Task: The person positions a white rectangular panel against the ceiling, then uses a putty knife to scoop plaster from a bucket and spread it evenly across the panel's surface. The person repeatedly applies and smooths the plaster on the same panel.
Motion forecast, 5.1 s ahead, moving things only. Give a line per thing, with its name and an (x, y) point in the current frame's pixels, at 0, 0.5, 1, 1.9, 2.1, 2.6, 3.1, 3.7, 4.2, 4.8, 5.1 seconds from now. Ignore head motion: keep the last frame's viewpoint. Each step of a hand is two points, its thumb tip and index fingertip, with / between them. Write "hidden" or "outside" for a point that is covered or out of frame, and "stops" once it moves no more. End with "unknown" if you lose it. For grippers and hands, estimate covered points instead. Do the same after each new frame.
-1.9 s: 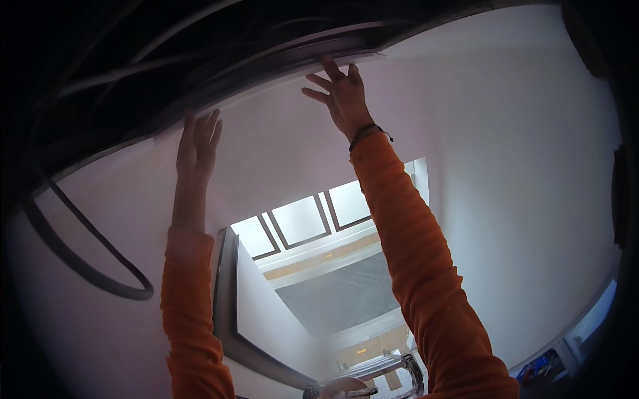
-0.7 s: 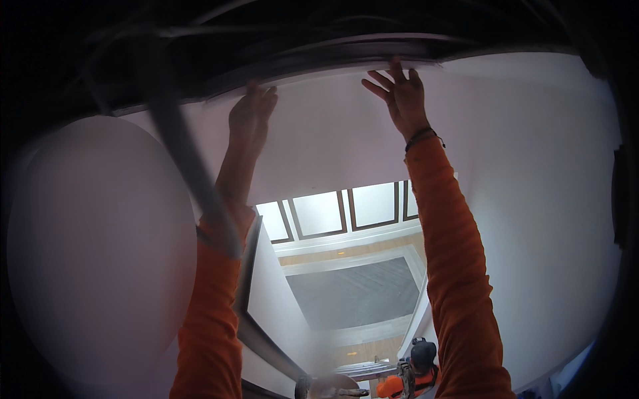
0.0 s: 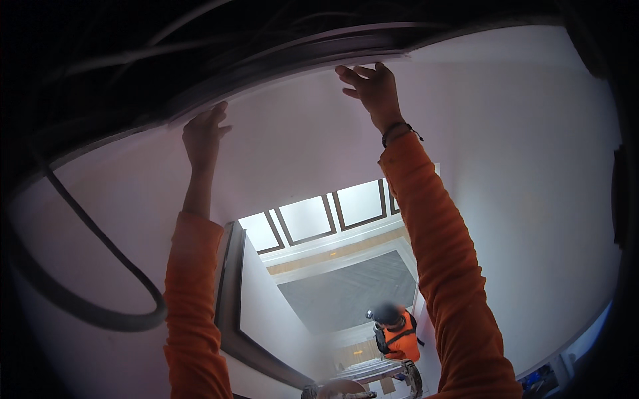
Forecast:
white rectangular panel: (283, 78) (285, 74) (287, 66) (291, 55) stops
left hand: (223, 104)/(223, 106) (218, 105)/(212, 125) (221, 98)/(196, 112) (219, 86)/(211, 73) (219, 82)/(211, 67) (220, 85)/(212, 72) (221, 81)/(215, 73) (220, 86)/(214, 71) (218, 88)/(212, 73) (217, 90)/(211, 80) (218, 89)/(211, 83)
right hand: (338, 69)/(359, 70) (352, 65)/(385, 80) (361, 58)/(384, 51) (371, 47)/(370, 36) (370, 45)/(370, 34) (370, 46)/(368, 33) (369, 46)/(367, 30) (366, 48)/(368, 34) (368, 51)/(368, 42) (368, 52)/(366, 42) (365, 55)/(367, 37)

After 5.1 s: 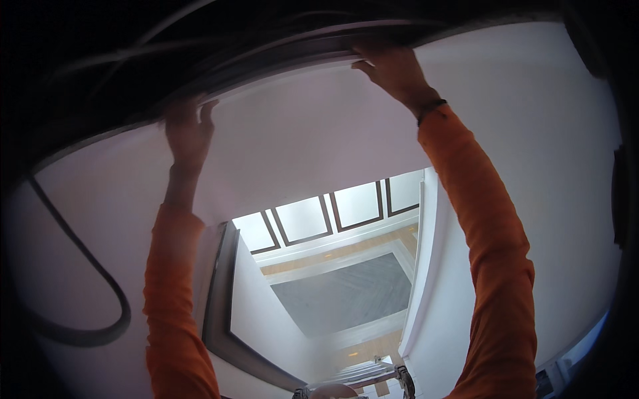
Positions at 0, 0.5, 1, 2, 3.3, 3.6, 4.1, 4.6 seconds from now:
white rectangular panel: (280, 70) (281, 76) (272, 85) (268, 92) (273, 92) (274, 89) (270, 91) (270, 94)
left hand: (210, 101)/(203, 94) (217, 102)/(209, 93) (207, 112)/(201, 105) (210, 116)/(201, 114) (216, 117)/(206, 115) (215, 113)/(206, 110) (217, 118)/(205, 115) (218, 118)/(205, 117)
right hand: (354, 66)/(356, 48) (359, 65)/(364, 49) (338, 79)/(342, 66) (334, 78)/(336, 72) (342, 79)/(350, 72) (342, 75)/(351, 68) (337, 82)/(339, 67) (337, 84)/(346, 78)

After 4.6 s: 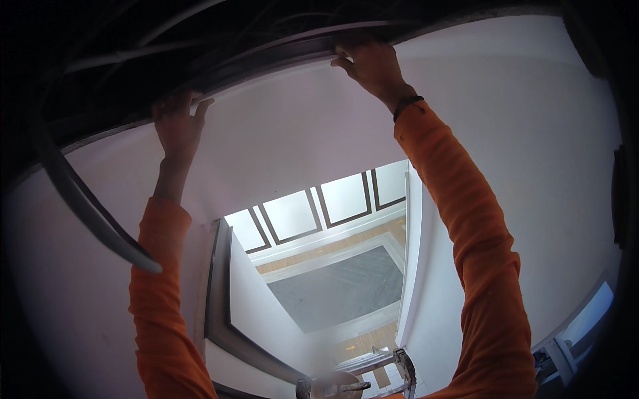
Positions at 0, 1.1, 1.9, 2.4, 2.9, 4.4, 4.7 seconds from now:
white rectangular panel: (267, 73) (268, 71) (269, 69) (270, 69) (270, 68) (272, 64) (274, 62)
right hand: (334, 63)/(345, 57) (339, 62)/(344, 55) (338, 58)/(343, 50) (340, 57)/(345, 49) (340, 58)/(345, 51) (344, 55)/(354, 52) (345, 53)/(356, 48)

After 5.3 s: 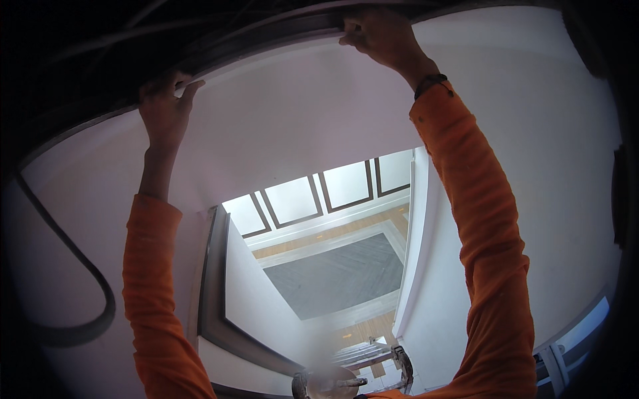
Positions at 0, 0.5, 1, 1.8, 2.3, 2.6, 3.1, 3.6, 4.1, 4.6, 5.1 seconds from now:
white rectangular panel: (266, 49) (265, 48) (263, 51) (261, 63) (266, 57) stops
right hand: (345, 38)/(352, 31) (347, 38)/(351, 31) (340, 43)/(350, 35) (336, 55)/(337, 48) (341, 48)/(342, 40) (347, 42)/(346, 36) (347, 43)/(345, 36) (342, 47)/(340, 43) (343, 42)/(342, 36) (340, 48)/(337, 34) (339, 45)/(334, 32)

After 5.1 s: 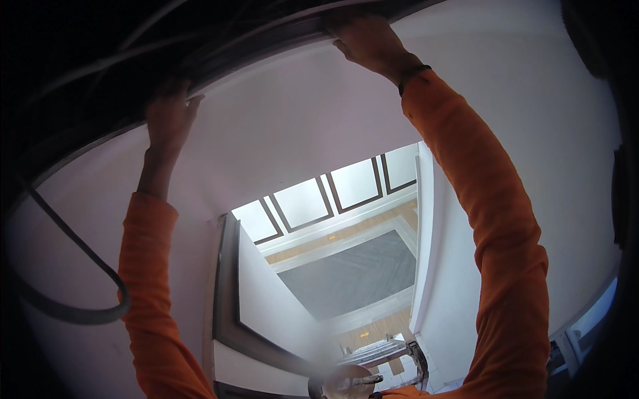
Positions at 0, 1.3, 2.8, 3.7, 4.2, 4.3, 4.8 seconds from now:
white rectangular panel: (260, 58) (257, 63) (258, 59) (248, 71) (245, 72) (243, 71) (236, 61)
left hand: (199, 93)/(185, 84) (192, 101)/(181, 80) (177, 111)/(159, 98) (177, 119)/(160, 109) (178, 118)/(160, 105) (177, 116)/(159, 104) (169, 120)/(151, 107)
right hand: (335, 39)/(329, 27) (333, 53)/(330, 34) (344, 51)/(361, 35) (327, 58)/(349, 46) (323, 77)/(336, 64) (324, 73)/(326, 65) (330, 66)/(312, 47)

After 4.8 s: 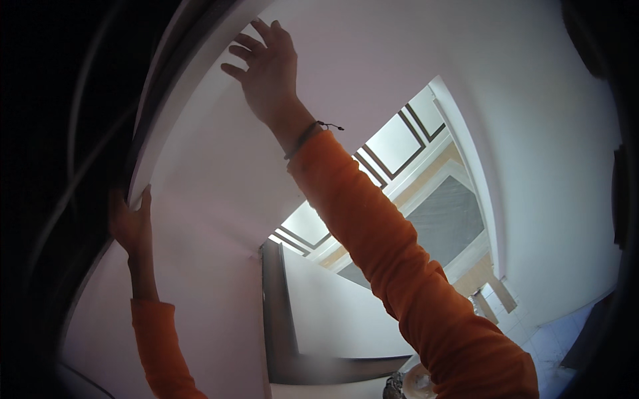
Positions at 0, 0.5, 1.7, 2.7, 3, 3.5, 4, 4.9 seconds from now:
white rectangular panel: (184, 87) (190, 55) (164, 7) (85, 15) (72, 27) (77, 22) (88, 36) (85, 59)
left hand: (145, 188)/(121, 185) (143, 180)/(120, 184) (114, 183)/(99, 176) (80, 159)/(67, 150) (77, 119)/(58, 113) (92, 82)/(69, 76) (97, 97)/(73, 88) (103, 104)/(72, 97)
right hand: (276, 23)/(246, 17) (243, 30)/(244, 20) (264, 7)/outside (133, 94)/(88, 114) (112, 125)/(74, 150) (95, 146)/(73, 179) (100, 125)/(88, 163) (136, 97)/(108, 122)

